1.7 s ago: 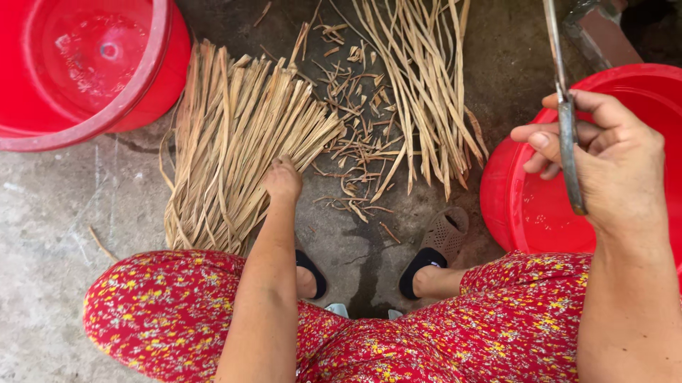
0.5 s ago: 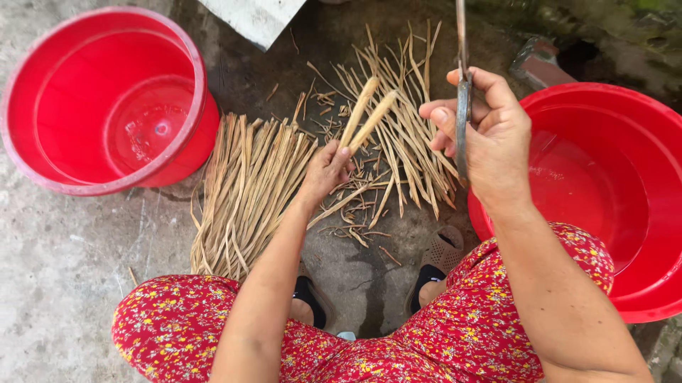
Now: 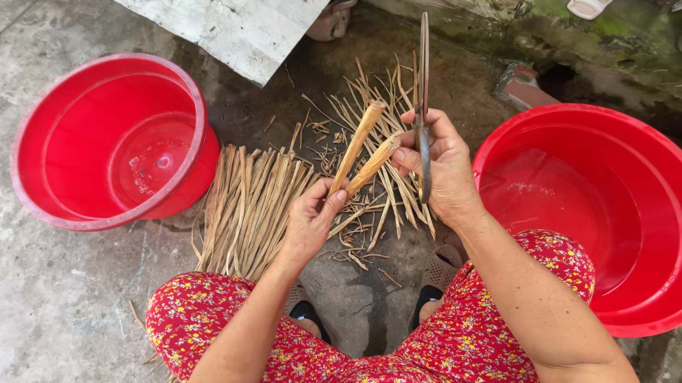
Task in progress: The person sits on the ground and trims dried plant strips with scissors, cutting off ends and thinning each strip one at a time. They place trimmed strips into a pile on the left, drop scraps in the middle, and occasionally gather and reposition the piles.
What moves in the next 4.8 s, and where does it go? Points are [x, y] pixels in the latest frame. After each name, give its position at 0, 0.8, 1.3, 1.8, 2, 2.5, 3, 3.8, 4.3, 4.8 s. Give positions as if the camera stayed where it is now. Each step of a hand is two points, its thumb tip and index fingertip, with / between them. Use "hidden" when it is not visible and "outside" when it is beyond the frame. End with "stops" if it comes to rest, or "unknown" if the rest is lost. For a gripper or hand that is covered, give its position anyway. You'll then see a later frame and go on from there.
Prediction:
metal scissors: [422, 119] [382, 143] [351, 183] [352, 191] [362, 177] [404, 137] [411, 140] [357, 183] [354, 194] [367, 172]
pair of dried plant strips: [341, 191] [336, 199] [321, 201] [321, 201] [323, 202] [339, 196] [353, 215] [328, 203] [334, 205] [333, 206]
left hand: [345, 191]/[350, 186] [352, 188]/[350, 183] [328, 176]/[330, 171] [326, 177]/[330, 174] [327, 180]/[329, 174] [352, 192]/[352, 185] [346, 189]/[348, 178] [332, 184]/[331, 174] [333, 186]/[336, 181] [330, 190]/[334, 178]
right hand: [394, 152]/[408, 117] [356, 181]/[368, 144] [337, 220]/[345, 175] [337, 215]/[342, 201] [337, 209]/[347, 179] [368, 170]/[382, 142] [372, 183]/[386, 146] [338, 221]/[355, 173] [334, 221]/[343, 188] [347, 201]/[354, 175]

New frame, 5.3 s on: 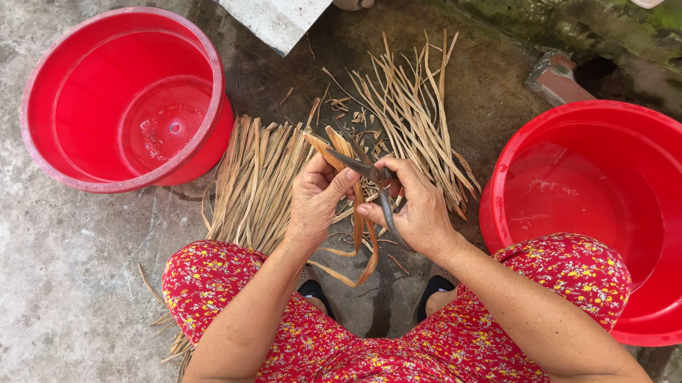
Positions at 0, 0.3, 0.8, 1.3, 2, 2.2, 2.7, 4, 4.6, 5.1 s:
metal scissors: [378, 177] [374, 181] [376, 188] [371, 198] [372, 200] [372, 199] [374, 181] [380, 174] [375, 176] [466, 132]
pair of dried plant strips: [355, 191] [359, 188] [351, 185] [338, 179] [336, 181] [334, 181] [346, 189] [326, 200] [364, 187] [405, 172]
left hand: [354, 172]/[352, 160] [352, 173]/[349, 160] [343, 168]/[339, 155] [331, 165]/[324, 157] [330, 164]/[324, 152] [321, 159]/[321, 149] [327, 163]/[334, 158] [319, 158]/[329, 157] [356, 171]/[359, 159] [330, 150]/[357, 146]
right hand: [357, 209]/[378, 162] [356, 211]/[375, 170] [356, 218]/[369, 178] [355, 227]/[361, 200] [358, 227]/[361, 206] [356, 231]/[365, 201] [358, 218]/[378, 167] [381, 192]/[391, 160] [350, 200]/[359, 171] [413, 168]/[426, 142]

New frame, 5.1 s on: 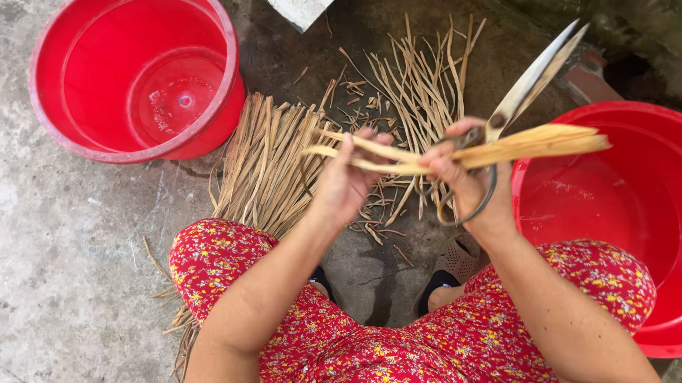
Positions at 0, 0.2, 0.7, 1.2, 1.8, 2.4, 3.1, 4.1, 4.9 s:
metal scissors: [496, 126] [416, 176] [382, 241] [438, 152] [438, 145] [347, 196] [382, 185] [603, 142] [631, 116]
pair of dried plant strips: [426, 163] [322, 163] [283, 165] [319, 150] [332, 153] [239, 135] [281, 125] [431, 138] [431, 138]
small bunch of dried plant strips: hidden hidden hidden hidden hidden hidden hidden [319, 201] [341, 167]
left hand: [347, 135]/[375, 132] [284, 105]/[297, 94] [266, 94]/[283, 85] [334, 138]/[350, 135] [334, 152]/[351, 165] [188, 99]/[236, 104] [152, 102]/[167, 75] [330, 213]/[320, 199] [348, 168]/[343, 167]
right hand: [435, 160]/[451, 133] [389, 216]/[393, 189] [386, 273]/[376, 239] [423, 182]/[434, 137] [416, 172]/[422, 146] [333, 236]/[350, 186] [368, 206]/[372, 178] [599, 124]/[581, 145] [587, 130]/[597, 113]

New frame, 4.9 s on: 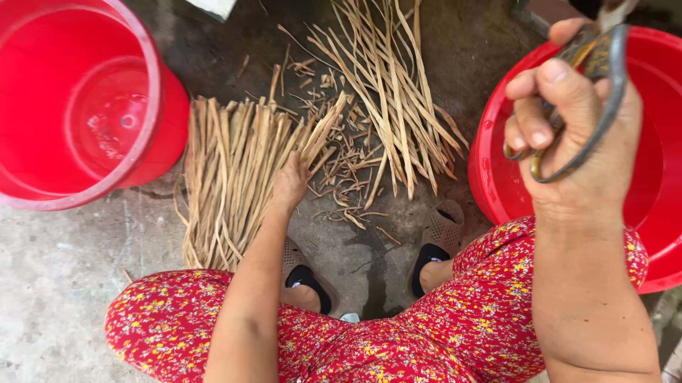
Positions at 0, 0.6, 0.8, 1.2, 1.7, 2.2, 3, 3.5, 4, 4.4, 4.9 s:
metal scissors: [602, 43] [444, 75] [425, 97] [408, 105] [360, 150] [363, 161] [430, 109] [437, 114] [387, 130] [450, 92] [447, 102]
small bunch of dried plant strips: [304, 154] [355, 184] [311, 169] [329, 175] [311, 172] [316, 179] [360, 187] [349, 190] [352, 190] [377, 186] [322, 190]
single long dried plant strip: hidden [383, 199] [375, 222] stops
left hand: [311, 154]/[306, 153] [357, 179]/[363, 176] [328, 161]/[326, 154] [344, 167]/[345, 155] [321, 159]/[312, 151] [331, 167]/[322, 159] [383, 192]/[390, 181] [361, 176]/[372, 170] [370, 187]/[385, 187] [379, 190]/[373, 173] [332, 157]/[346, 155]
right hand: [551, 70]/[561, 45] [405, 114]/[432, 77] [392, 137]/[415, 95] [386, 144]/[393, 103] [341, 203]/[357, 129] [340, 205]/[354, 144] [384, 144]/[412, 100] [389, 158]/[407, 111] [365, 162]/[378, 117] [399, 133]/[424, 89] [397, 150]/[407, 111]

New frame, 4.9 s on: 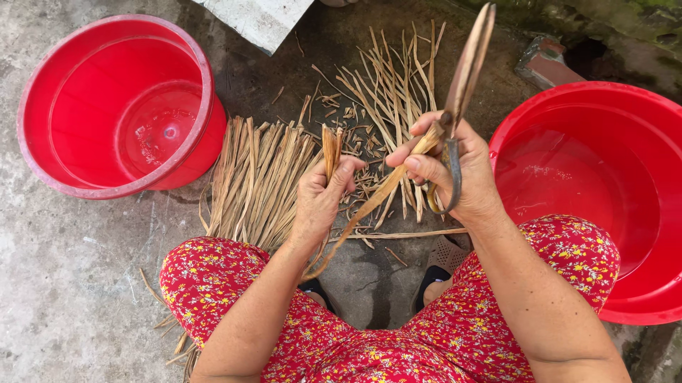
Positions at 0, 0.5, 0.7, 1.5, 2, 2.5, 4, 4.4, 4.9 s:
metal scissors: [449, 122] [438, 125] [436, 129] [374, 171] [370, 174] [430, 132] [582, 105] [513, 94] [418, 136]
small bunch of dried plant strips: [341, 191] [352, 191] [354, 195] [332, 190] [331, 192] [320, 178] [346, 201] [357, 212] [357, 197]
single long dried plant strip: [384, 236] [384, 236] [384, 236] [384, 236] [384, 236] [384, 236] [381, 178] [401, 196] [381, 198]
left hand: [352, 166]/[362, 168] [376, 187]/[378, 182] [370, 187]/[382, 181] [346, 169]/[347, 162] [343, 168]/[349, 162] [328, 162]/[335, 161] [367, 202]/[367, 198] [378, 213]/[379, 210] [380, 183]/[380, 174]
right hand: [407, 158]/[416, 129] [396, 159]/[414, 121] [395, 162]/[406, 127] [352, 202]/[366, 153] [351, 200]/[355, 172] [407, 149]/[407, 138] [521, 114]/[542, 95] [455, 130]/[482, 94] [388, 172]/[402, 133]

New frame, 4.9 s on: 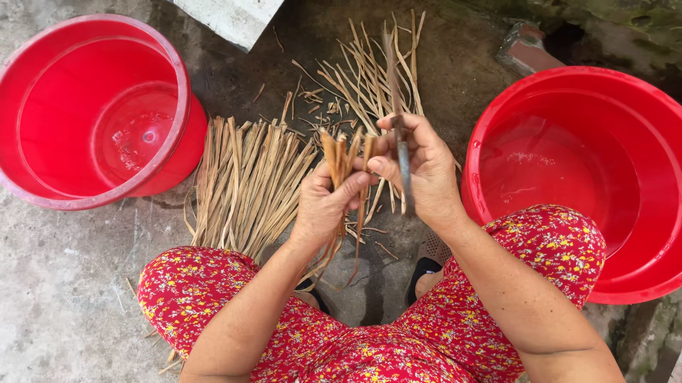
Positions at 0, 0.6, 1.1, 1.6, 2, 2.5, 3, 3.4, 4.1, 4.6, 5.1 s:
metal scissors: [399, 126] [358, 159] [357, 170] [343, 179] [436, 123] [375, 183] [347, 234] [392, 139] stops
small bunch of dried plant strips: [341, 191] [327, 189] [327, 191] [315, 168] [398, 133] [280, 159] [237, 167] [256, 144] [288, 146] [295, 149] [296, 153]
single long dried plant strip: [363, 191] [343, 189] [342, 190] [326, 173] hidden hidden hidden hidden hidden hidden hidden
left hand: [363, 176]/[363, 166] [335, 160]/[333, 153] [331, 160]/[330, 154] [320, 149]/[322, 135] [340, 163]/[363, 183] [254, 125]/[264, 112] [191, 114]/[218, 103] [256, 127]/[284, 127] [289, 148]/[314, 157] [292, 151]/[316, 161] [295, 157]/[318, 166]
right hand: [371, 165]/[383, 123] [337, 201]/[356, 146] [339, 197]/[344, 167] [319, 214]/[326, 169] [388, 130]/[415, 99] [342, 222]/[343, 193] [349, 260]/[337, 229] [384, 178]/[388, 128] stops

